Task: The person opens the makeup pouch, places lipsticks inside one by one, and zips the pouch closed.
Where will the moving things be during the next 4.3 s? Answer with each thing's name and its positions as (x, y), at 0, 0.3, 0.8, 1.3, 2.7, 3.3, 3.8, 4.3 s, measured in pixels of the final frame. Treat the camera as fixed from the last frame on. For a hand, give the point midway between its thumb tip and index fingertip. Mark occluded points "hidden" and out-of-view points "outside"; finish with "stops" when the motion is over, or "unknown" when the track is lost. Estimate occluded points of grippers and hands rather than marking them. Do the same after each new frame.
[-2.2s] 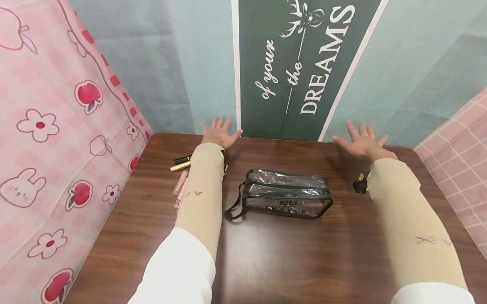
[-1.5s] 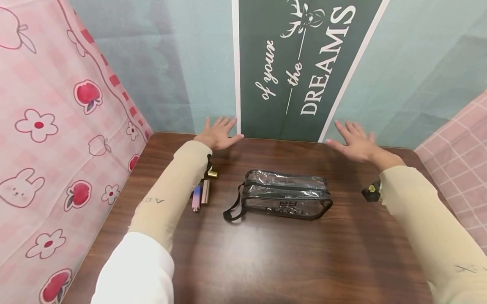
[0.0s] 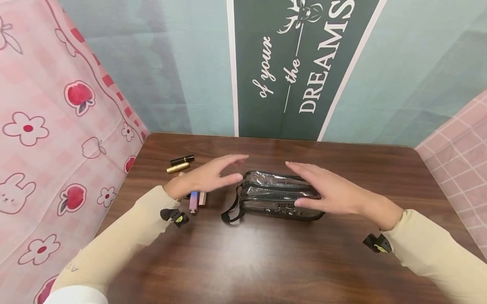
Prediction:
clear makeup pouch with black trim: (282, 196) (282, 196) (280, 195) (281, 195) (276, 188) (275, 184) stops
left hand: (250, 167) (251, 187) (252, 194) (253, 193) (251, 183) (252, 182) (254, 178) (257, 178)
right hand: (296, 184) (297, 189) (297, 191) (298, 190) (302, 187) (304, 184) (304, 185) (305, 162)

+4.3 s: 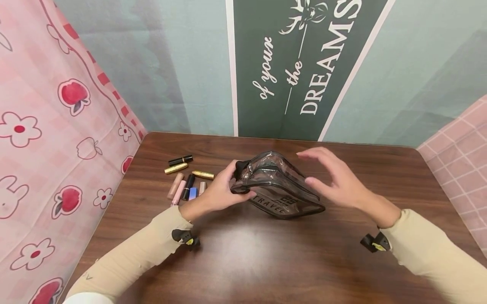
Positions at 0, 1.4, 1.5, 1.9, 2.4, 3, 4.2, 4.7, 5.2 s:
clear makeup pouch with black trim: (277, 186) (279, 191) (280, 191) (279, 191) (279, 195) (279, 197) (277, 191) (276, 192) (275, 194)
right hand: (307, 167) (255, 178) (256, 178) (258, 180) (262, 177) (264, 176) (256, 169) (260, 169) (262, 170)

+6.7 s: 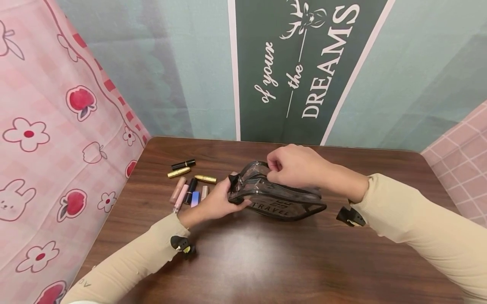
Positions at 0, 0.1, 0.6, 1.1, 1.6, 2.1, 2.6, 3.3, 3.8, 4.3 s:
clear makeup pouch with black trim: (277, 193) (277, 193) (275, 191) (270, 188) (269, 185) (270, 184) (275, 186) (276, 188) stops
left hand: (253, 193) (253, 193) (252, 191) (247, 190) (245, 185) (248, 182) (257, 181) (263, 179) stops
right hand: (282, 176) (284, 177) (289, 178) (286, 176) (285, 174) (283, 174) (280, 175) (278, 182) stops

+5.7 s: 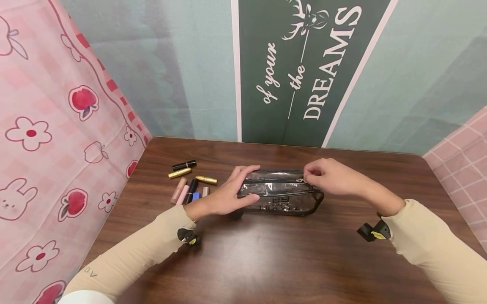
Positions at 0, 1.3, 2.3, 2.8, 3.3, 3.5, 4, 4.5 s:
right hand: (316, 182) (339, 186) (332, 198) (331, 198) (324, 192) (329, 187) (326, 174) (314, 182)

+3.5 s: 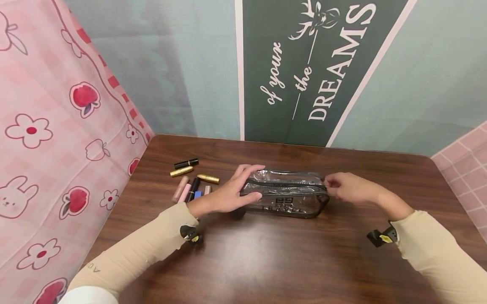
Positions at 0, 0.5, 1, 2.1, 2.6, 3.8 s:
left hand: (268, 181) (269, 185) (267, 187) (269, 189) (263, 173) (229, 155)
right hand: (334, 193) (331, 180) (319, 189) (318, 195) stops

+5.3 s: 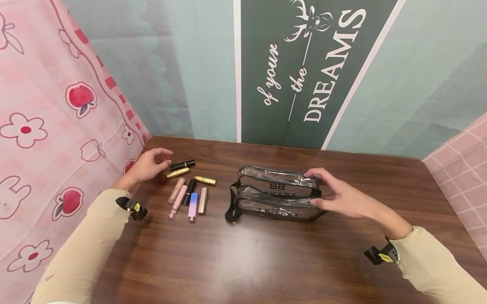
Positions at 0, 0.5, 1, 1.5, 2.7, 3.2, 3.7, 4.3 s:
left hand: (173, 158) (175, 164) (179, 166) (178, 166) (180, 168) (178, 166) stops

